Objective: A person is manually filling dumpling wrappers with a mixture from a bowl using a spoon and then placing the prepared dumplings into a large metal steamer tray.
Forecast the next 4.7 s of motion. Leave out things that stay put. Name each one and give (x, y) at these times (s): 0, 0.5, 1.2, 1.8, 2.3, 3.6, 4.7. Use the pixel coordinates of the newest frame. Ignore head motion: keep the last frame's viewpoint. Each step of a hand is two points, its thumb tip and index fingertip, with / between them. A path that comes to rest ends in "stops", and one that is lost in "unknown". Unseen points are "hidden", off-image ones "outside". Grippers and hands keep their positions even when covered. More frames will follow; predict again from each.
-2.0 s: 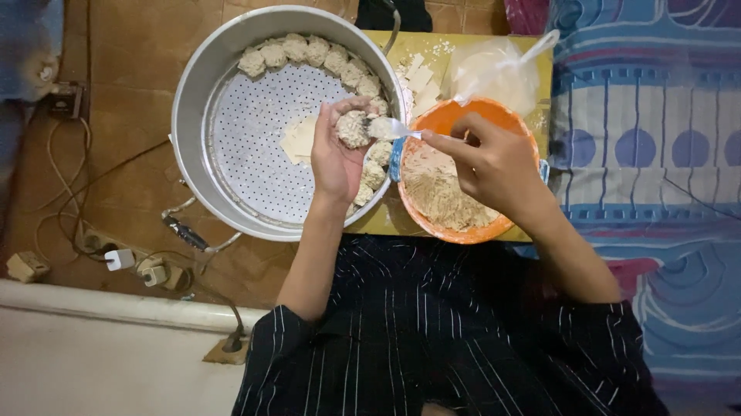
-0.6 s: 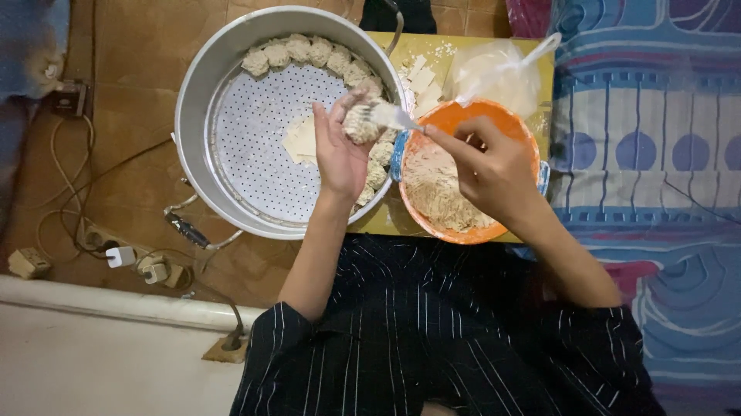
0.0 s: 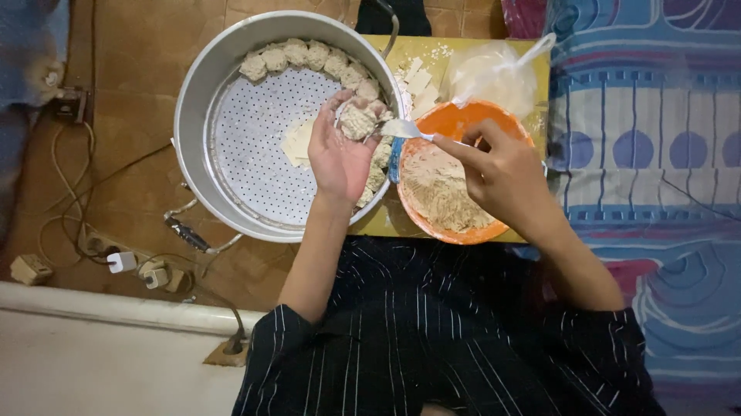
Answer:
metal fork: (419, 134) (404, 131) (470, 165) (455, 164) (455, 164) (429, 141) (433, 135)
filled dumpling: (357, 121) (357, 120) (381, 157) (381, 155) (378, 154) (387, 140) (379, 129)
left hand: (322, 111)/(344, 96) (320, 109)/(355, 93) (378, 143)/(385, 129) (377, 142)/(391, 129) (368, 140)/(385, 125) (390, 127)/(402, 119) (366, 113)/(388, 99)
right hand: (469, 148)/(436, 140) (456, 152)/(421, 139) (490, 149)/(495, 160) (466, 157)/(466, 156) (467, 169)/(464, 159) (465, 143)/(448, 145) (486, 145)/(457, 141)

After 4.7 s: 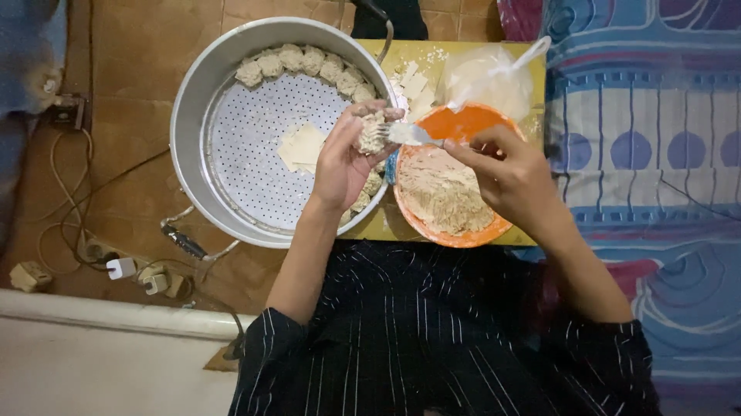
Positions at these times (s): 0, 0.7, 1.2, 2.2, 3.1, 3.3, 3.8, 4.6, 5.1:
metal fork: (426, 139) (420, 140) (416, 140) (425, 130) (426, 128) (430, 131) (455, 169) (440, 167) (445, 136)
filled dumpling: (372, 133) (370, 135) (372, 134) (361, 126) (361, 129) (366, 131) (378, 154) (377, 154) (367, 141)
left hand: (359, 118)/(380, 103) (337, 113)/(383, 109) (331, 109)/(384, 99) (331, 109)/(358, 94) (330, 113)/(364, 100) (345, 114)/(374, 101) (373, 136)/(383, 123) (373, 138)/(385, 125) (349, 122)/(372, 109)
right hand: (479, 148)/(450, 145) (467, 153)/(438, 146) (465, 157)/(433, 149) (476, 151)/(443, 138) (477, 150)/(441, 135) (480, 144)/(445, 136) (472, 170)/(472, 170) (456, 168)/(453, 160) (478, 146)/(470, 139)

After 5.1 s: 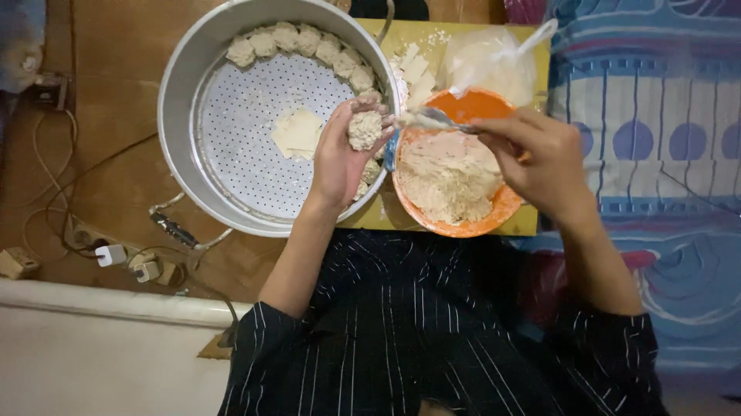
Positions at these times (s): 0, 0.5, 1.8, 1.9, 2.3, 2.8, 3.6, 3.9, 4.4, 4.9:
metal fork: (446, 125) (412, 129) (402, 137) (404, 138) (401, 141) (409, 131) (418, 126) (428, 124) (421, 124) (421, 127)
filled dumpling: (365, 129) (373, 113) (362, 109) (359, 107) (359, 107) (370, 116) (373, 118) (375, 120) (367, 116) (363, 98)
left hand: (346, 109)/(370, 96) (366, 108)/(374, 80) (331, 91)/(363, 70) (325, 95)/(361, 76) (321, 98)/(333, 87) (326, 100)/(377, 80) (329, 103)/(383, 81) (331, 105)/(383, 82) (326, 104)/(371, 76) (310, 100)/(351, 67)
right hand: (480, 136)/(472, 129) (462, 137)/(432, 136) (456, 159)/(417, 145) (455, 157)/(422, 148) (453, 167)/(416, 153) (467, 151)/(427, 141) (469, 149)/(431, 136) (479, 146)/(440, 133) (464, 150)/(433, 137) (476, 155)/(438, 132)

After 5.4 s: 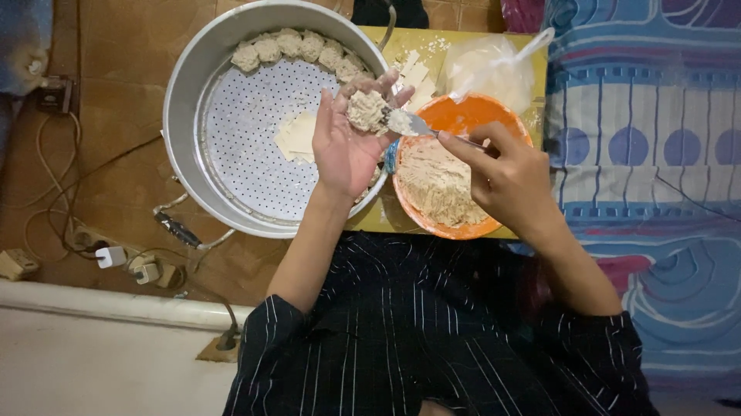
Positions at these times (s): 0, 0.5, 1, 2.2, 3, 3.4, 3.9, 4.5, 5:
metal fork: (428, 129) (417, 133) (426, 126) (421, 126) (431, 120) (445, 111) (422, 126) (414, 128) (421, 125)
left hand: (331, 90)/(372, 87) (347, 94)/(362, 89) (348, 95)/(367, 85) (331, 95)/(365, 85) (353, 99)/(351, 59) (340, 94)/(370, 76) (330, 99)/(365, 81) (332, 102)/(374, 83) (337, 98)/(372, 78)
right hand: (487, 152)/(442, 138) (467, 154)/(432, 141) (475, 150)/(437, 134) (470, 144)/(432, 135) (486, 141)/(445, 126) (490, 138)/(455, 119) (460, 148)/(430, 134) (457, 152)/(425, 134) (454, 160)/(430, 130)

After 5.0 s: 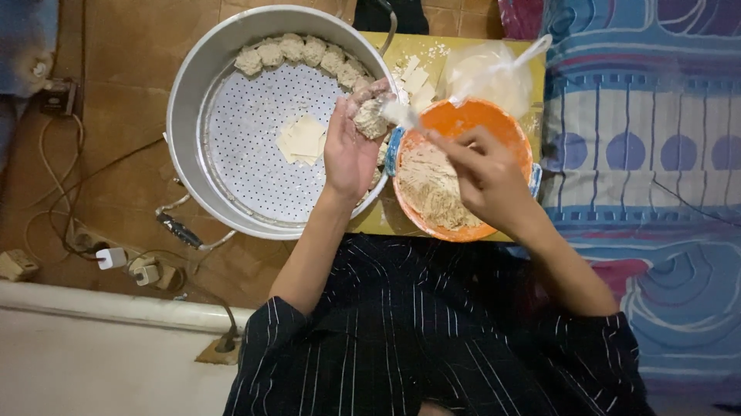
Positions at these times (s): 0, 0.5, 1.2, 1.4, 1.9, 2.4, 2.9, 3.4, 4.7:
metal fork: (421, 128) (409, 135) (420, 133) (420, 135) (423, 130) (419, 133) (415, 137) (415, 137) (436, 107)
filled dumpling: (372, 118) (374, 121) (367, 119) (362, 117) (363, 116) (360, 115) (364, 104) (326, 120) (231, 86)
left hand: (339, 102)/(373, 83) (339, 102)/(384, 83) (336, 102)/(373, 79) (330, 105)/(363, 80) (330, 107)/(361, 80) (327, 104)/(358, 81) (320, 101)/(359, 70) (314, 112)/(321, 90) (232, 87)/(231, 78)
right hand: (453, 163)/(430, 134) (447, 158)/(422, 143) (456, 161)/(431, 142) (456, 162)/(433, 148) (460, 153)/(430, 136) (455, 155)/(429, 143) (463, 158)/(430, 144) (454, 152)/(431, 146) (470, 130)/(450, 112)

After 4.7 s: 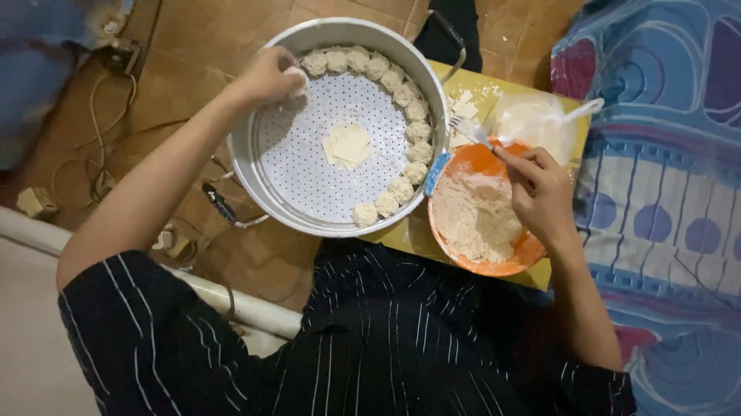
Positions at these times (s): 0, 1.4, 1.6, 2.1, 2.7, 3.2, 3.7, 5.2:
metal fork: (484, 140) (480, 146) (480, 147) (478, 147) (491, 142) (519, 140) (534, 147) (504, 185)
square dumpling wrapper: (348, 144) (348, 144) (348, 144) (348, 144) (348, 144) (348, 144) (358, 141) (421, 163)
left hand: (297, 81)/(297, 73) (297, 89)/(286, 66) (304, 95)/(287, 71) (298, 87)/(285, 66) (312, 107)/(287, 66) (346, 158)/(348, 138) (355, 133)/(349, 134) (434, 163)/(434, 134)
right hand: (511, 168)/(497, 147) (507, 173)/(491, 150) (507, 173)/(492, 151) (504, 172)/(489, 151) (516, 169)/(504, 148) (549, 162)/(529, 147) (555, 175)/(549, 152) (517, 189)/(525, 191)

